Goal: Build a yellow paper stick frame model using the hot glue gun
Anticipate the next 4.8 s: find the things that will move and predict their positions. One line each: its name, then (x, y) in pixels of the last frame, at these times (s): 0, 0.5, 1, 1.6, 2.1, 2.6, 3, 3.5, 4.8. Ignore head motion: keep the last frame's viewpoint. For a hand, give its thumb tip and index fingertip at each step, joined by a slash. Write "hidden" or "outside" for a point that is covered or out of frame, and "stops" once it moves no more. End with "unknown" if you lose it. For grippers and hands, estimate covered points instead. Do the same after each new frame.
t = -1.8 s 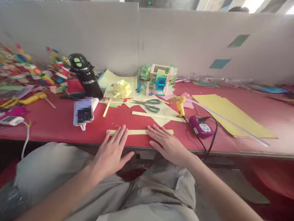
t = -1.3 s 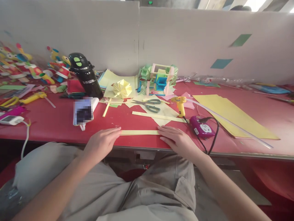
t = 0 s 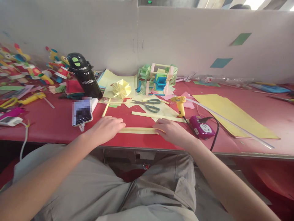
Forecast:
yellow hot glue gun: (180, 103) (180, 103) (180, 103) (180, 103) (180, 103) (180, 103) (180, 103) (180, 101) (131, 145)
left hand: (116, 126)/(119, 131) (115, 138)/(124, 129) (132, 150)/(129, 130) (132, 153)/(129, 130) (137, 152)/(134, 131) (135, 152)/(135, 131) (133, 145)/(134, 131) (129, 127)/(133, 131) (129, 127)/(131, 129)
right hand: (158, 129)/(154, 131) (164, 134)/(155, 132) (153, 134)/(146, 129) (160, 128)/(155, 129) (162, 133)/(154, 130) (151, 141)/(147, 129) (167, 138)/(162, 129) (177, 109)/(180, 108) (135, 154)/(143, 156)

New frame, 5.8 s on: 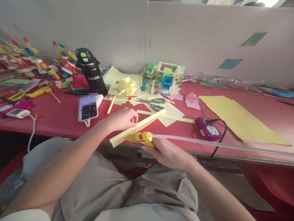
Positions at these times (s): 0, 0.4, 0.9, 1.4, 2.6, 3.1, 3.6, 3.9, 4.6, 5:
folded yellow paper strip: (139, 126) (139, 127) (139, 127) (138, 128) (138, 128) (139, 128) (138, 128) (138, 128) (135, 122) (134, 121)
yellow hot glue gun: (142, 138) (152, 134) (158, 129) (163, 126) (176, 118) (180, 117) (183, 116) (185, 114) (188, 102) (189, 103)
left hand: (135, 125)/(135, 127) (134, 125)/(135, 127) (134, 125)/(135, 126) (135, 125)/(135, 127) (134, 125)/(135, 126) (135, 125)/(135, 126) (135, 125)/(135, 126) (134, 125)/(134, 126) (131, 118)/(132, 122) (130, 119)/(132, 121)
right hand: (145, 146)/(151, 151) (153, 141)/(161, 146) (159, 136)/(168, 141) (162, 133)/(169, 137) (174, 126)/(183, 129) (177, 124)/(184, 126) (178, 122)/(186, 126) (181, 122)/(187, 124) (183, 106)/(186, 105) (185, 114)/(189, 109)

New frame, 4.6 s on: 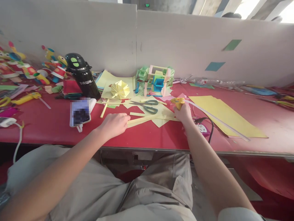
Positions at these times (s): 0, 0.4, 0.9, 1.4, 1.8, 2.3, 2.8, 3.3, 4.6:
left hand: (125, 121)/(126, 124) (123, 121)/(126, 123) (122, 121)/(127, 123) (120, 122)/(126, 123) (121, 122)/(124, 126) (119, 124)/(124, 123) (122, 110)/(119, 119) (132, 116)/(123, 129) (136, 123)/(130, 132)
right hand: (174, 107)/(177, 105) (176, 114)/(180, 109) (153, 119)/(149, 119) (156, 119)/(150, 121) (157, 120)/(153, 124) (162, 126)/(155, 130) (154, 123)/(152, 127) (128, 114)/(133, 125) (137, 129)/(133, 124)

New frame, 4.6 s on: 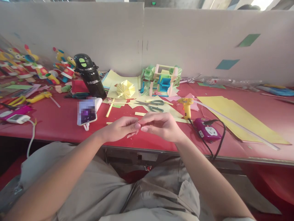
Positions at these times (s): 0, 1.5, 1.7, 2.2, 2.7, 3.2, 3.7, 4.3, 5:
left hand: (142, 124)/(136, 133) (142, 125)/(140, 133) (142, 121)/(138, 130) (140, 118)/(131, 127) (140, 118)/(138, 124) (127, 118)/(127, 117) (126, 119)/(127, 120) (124, 122)/(127, 123) unknown
right hand: (143, 130)/(139, 125) (142, 127)/(139, 124) (141, 122)/(139, 123) (140, 120)/(140, 123) (149, 112)/(151, 119) (156, 116)/(154, 116) (155, 121)/(152, 123) (158, 122)/(154, 122) (164, 127)/(158, 131)

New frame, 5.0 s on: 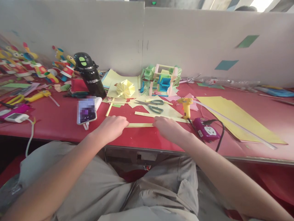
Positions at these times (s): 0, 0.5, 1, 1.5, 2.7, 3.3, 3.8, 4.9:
folded yellow paper strip: (140, 125) (140, 125) (140, 125) (140, 125) (140, 125) (144, 124) (147, 122) (148, 124)
right hand: (163, 127)/(158, 131) (145, 133)/(143, 127) (148, 133)/(146, 126) (161, 128)/(157, 128) (137, 124)/(136, 124) (140, 123)/(139, 125) (145, 122)/(142, 124) (148, 128)/(140, 126)

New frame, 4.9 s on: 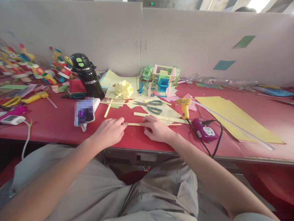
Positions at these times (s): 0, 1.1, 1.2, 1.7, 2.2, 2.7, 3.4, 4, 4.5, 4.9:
left hand: (122, 128)/(126, 126) (135, 136)/(136, 124) (136, 136)/(137, 124) (136, 137)/(138, 125) (136, 137)/(135, 124) (133, 125)/(134, 126) (128, 122)/(132, 126) (130, 123)/(134, 126) (131, 123)/(134, 125) (127, 121)/(132, 125)
right hand: (146, 129)/(139, 127) (147, 129)/(140, 126) (148, 128)/(142, 125) (152, 129)/(147, 125) (163, 129)/(159, 126) (159, 126)/(156, 126) (160, 124)/(155, 125) (150, 123)/(150, 126) (163, 122)/(161, 125) (164, 124)/(161, 127)

